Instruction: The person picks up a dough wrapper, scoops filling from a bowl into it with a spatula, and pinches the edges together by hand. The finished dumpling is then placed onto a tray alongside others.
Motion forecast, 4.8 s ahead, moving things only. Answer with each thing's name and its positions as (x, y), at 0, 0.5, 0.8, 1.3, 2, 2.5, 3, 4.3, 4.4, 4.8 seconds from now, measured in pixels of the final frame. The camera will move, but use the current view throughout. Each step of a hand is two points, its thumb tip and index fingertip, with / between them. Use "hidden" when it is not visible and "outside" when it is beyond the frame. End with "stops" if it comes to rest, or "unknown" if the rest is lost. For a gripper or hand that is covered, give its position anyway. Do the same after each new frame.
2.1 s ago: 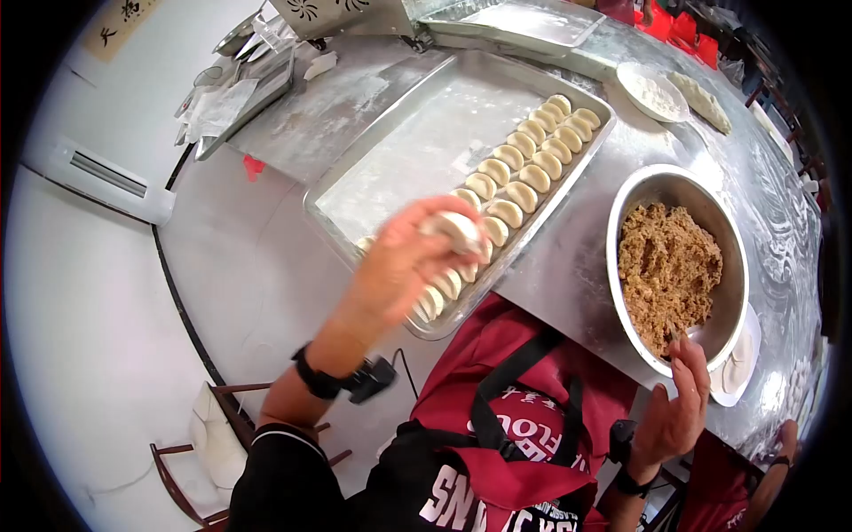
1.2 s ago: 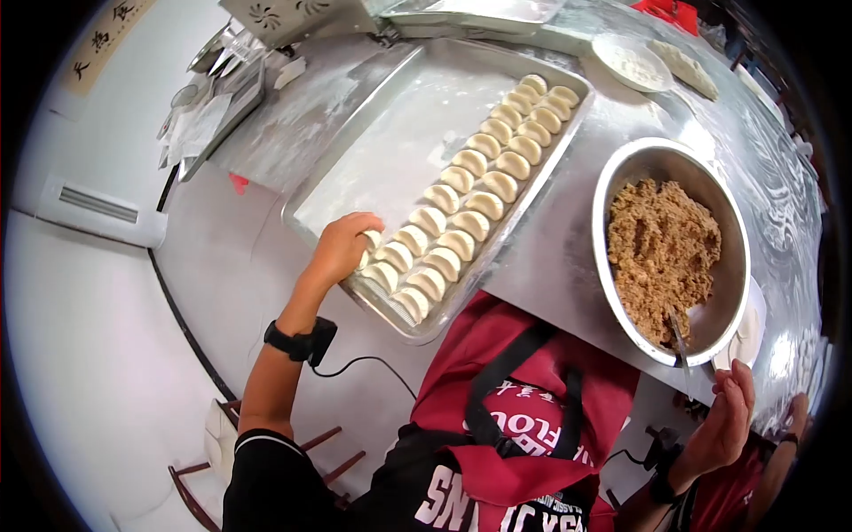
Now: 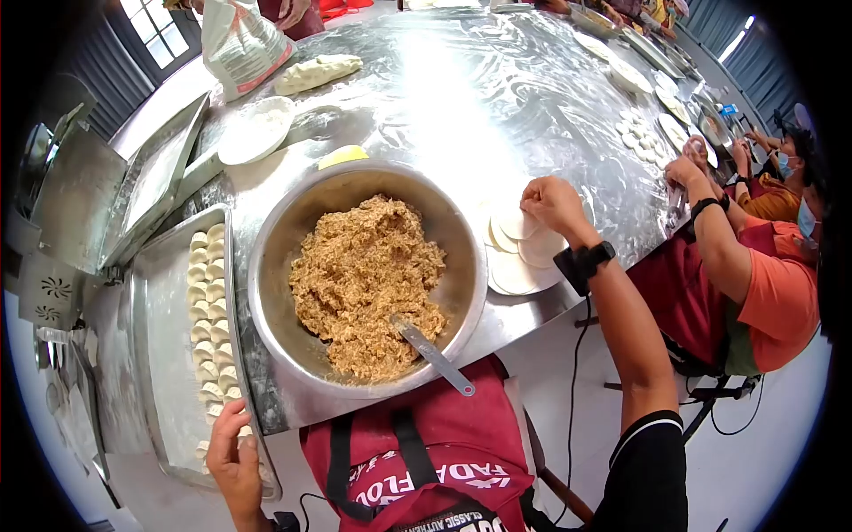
dumpling dough wrapper: (518, 219) (522, 197) (502, 228) (348, 402) (346, 428) (334, 424) (325, 424) (331, 412) stops
flat metal spatula: (434, 356) (434, 356) (434, 356) (434, 356) (419, 346) (419, 341) (424, 349) (374, 411) (377, 409) (405, 356)
right hand: (527, 205)/(526, 205) (539, 198)/(538, 193) (515, 225)/(514, 192) (461, 353)/(435, 348) (394, 341)/(379, 339) (424, 349)/(414, 342) (430, 346)/(421, 340) (416, 408)/(407, 395) (420, 404)/(412, 388) (442, 361)/(430, 359)

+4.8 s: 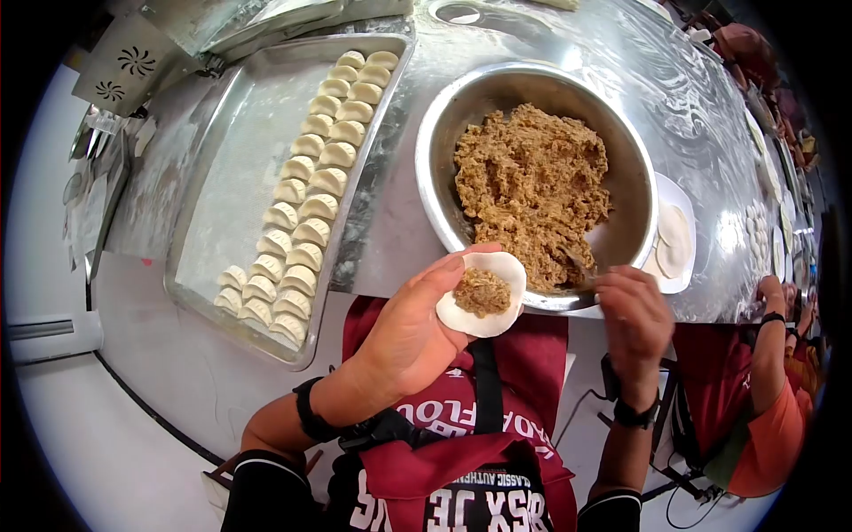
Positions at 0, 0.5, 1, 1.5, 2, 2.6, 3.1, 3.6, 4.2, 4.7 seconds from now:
dumpling dough wrapper: (482, 293) (494, 305) (500, 324) (500, 336) (482, 316) (486, 307) (483, 309) (485, 311) (487, 322) (481, 321)
flat metal spatula: (586, 275) (593, 292) stops
left hand: (456, 259)/(492, 251) (461, 275)/(505, 256) (479, 293)/(517, 283) (509, 356)/(528, 305) (497, 339)/(511, 297) (499, 323)/(508, 287) (499, 323)/(504, 283) (501, 329)/(509, 279) (499, 339)/(519, 289) (502, 333)/(514, 292)
right hand: (604, 299)/(605, 291) (520, 367)/(519, 351) (509, 348)/(521, 343) (514, 342)/(531, 330) (535, 322)/(554, 296) (503, 332)/(523, 296) (506, 313)/(524, 287) (505, 318)/(526, 298) (505, 324)/(523, 305) (497, 323)/(513, 302)

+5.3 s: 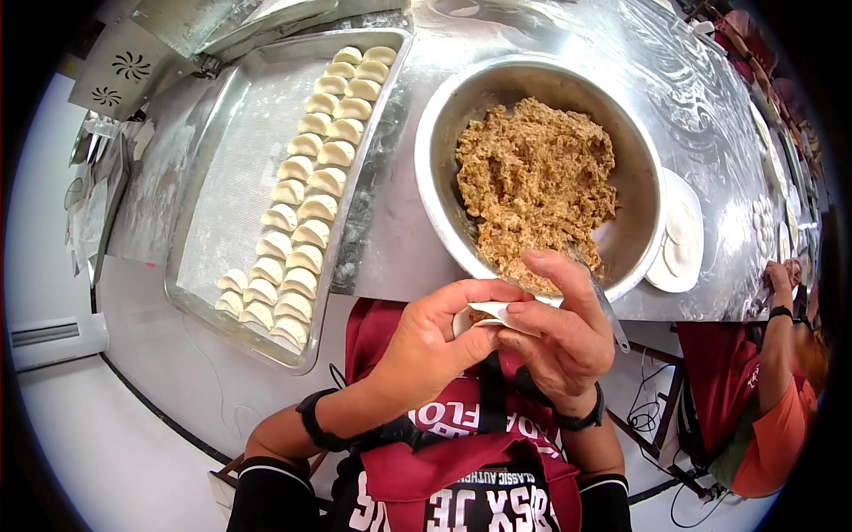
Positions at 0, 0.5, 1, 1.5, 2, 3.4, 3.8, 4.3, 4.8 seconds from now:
dumpling dough wrapper: (487, 319) (488, 328) (492, 318) (492, 322) (494, 323) (498, 329) (517, 330) stops
left hand: (499, 333)/(515, 285) (501, 340)/(520, 291) (501, 334)/(517, 283) (495, 334)/(512, 277) (498, 336)/(516, 284) (494, 344)/(514, 277) (503, 326)/(529, 298) (495, 318)/(528, 309) (500, 325)/(528, 312)

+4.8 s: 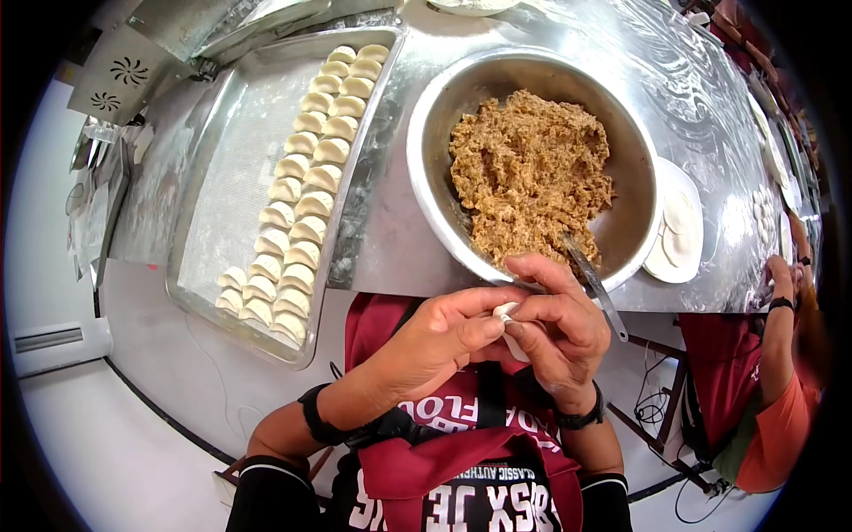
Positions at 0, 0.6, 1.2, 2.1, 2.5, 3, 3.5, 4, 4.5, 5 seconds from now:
dumpling dough wrapper: (510, 323) (509, 335) (503, 322) (497, 327) (514, 318) (500, 315) (493, 308) (485, 311) (495, 326) (506, 335)
left hand: (493, 314)/(522, 302) (459, 282)/(520, 309) (469, 292)/(521, 309) (485, 288)/(532, 292) (481, 273)/(530, 273) (472, 263)/(527, 263) (472, 262)/(515, 254) (470, 263)/(511, 259) (472, 271)/(533, 283) (495, 284)/(547, 303)
right hand: (504, 325)/(514, 308) (493, 348)/(498, 320) (491, 350)/(498, 321) (497, 341)/(500, 315) (502, 325)/(508, 301) (499, 326)/(505, 293) (492, 319)/(502, 287) (486, 319)/(498, 288) (492, 345)/(496, 322) (487, 353)/(493, 339)

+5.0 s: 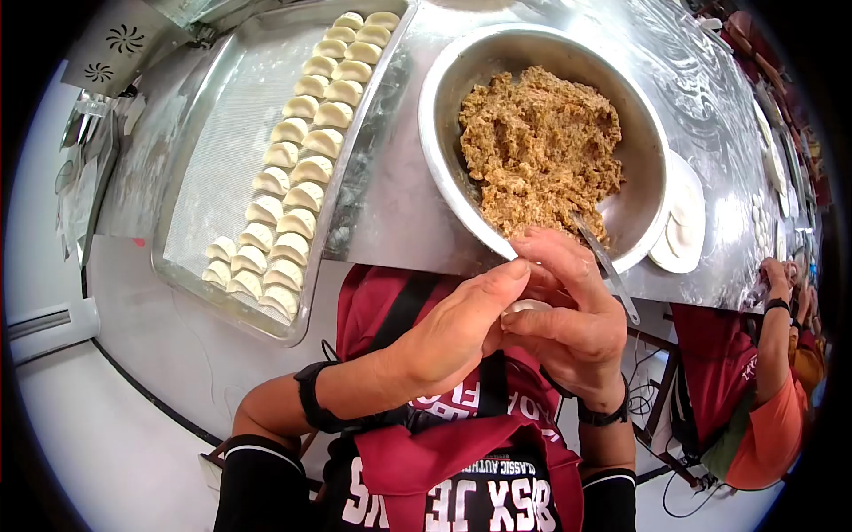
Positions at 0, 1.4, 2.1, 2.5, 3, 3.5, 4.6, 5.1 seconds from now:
dumpling dough wrapper: (524, 311) (534, 354) (522, 302) (524, 306) (491, 291) (195, 218) (229, 225) (229, 225)
left hand: (518, 254)/(566, 280) (518, 264)/(561, 299) (501, 248)/(557, 262) (500, 246)/(557, 252) (472, 255)/(516, 240) (197, 218)/(204, 205) (207, 228)/(209, 202) (306, 278)/(320, 259)
right hand: (502, 330)/(512, 314) (518, 336)/(518, 307) (518, 323)/(534, 291) (519, 316)/(538, 285) (484, 290)/(502, 241) (542, 321)/(542, 306) (736, 272)/(744, 256) (693, 206)/(693, 204)

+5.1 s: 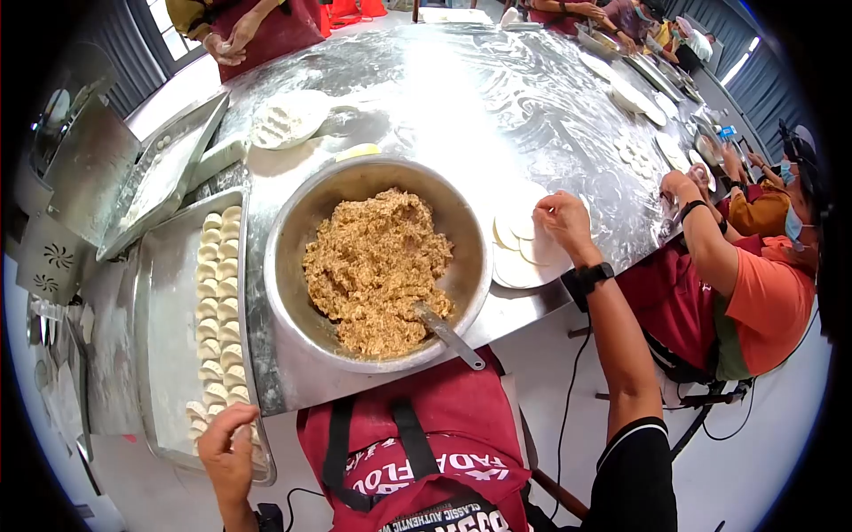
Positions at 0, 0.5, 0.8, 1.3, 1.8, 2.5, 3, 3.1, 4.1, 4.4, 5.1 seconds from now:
dumpling dough wrapper: (527, 221) (524, 218) (531, 214) (522, 219) (383, 398) (353, 401) (346, 400) (348, 397) (353, 393) (347, 392) (356, 389)
flat metal spatula: (450, 336) (450, 336) (450, 336) (450, 336) (450, 336) (427, 318) (414, 311) (411, 315) (402, 371) (388, 399) (428, 348)
left hand: (246, 431)/(248, 417) (285, 422)/(291, 409) (296, 421)/(301, 409) (330, 413)/(324, 376) (387, 406)/(391, 381) (353, 394)/(360, 380) (348, 391)/(357, 381) (345, 389)/(354, 376) (322, 379)/(348, 366) (319, 379)/(348, 367) (327, 370)/(355, 360)
right hand: (539, 211)/(539, 210) (539, 208)/(536, 209) (541, 201)/(541, 200) (530, 210)/(528, 192) (459, 311)/(442, 295) (433, 333)/(420, 328) (420, 318)/(414, 309) (413, 319)/(406, 312) (414, 386)/(412, 379) (409, 418)/(411, 413) (435, 355)/(430, 348)

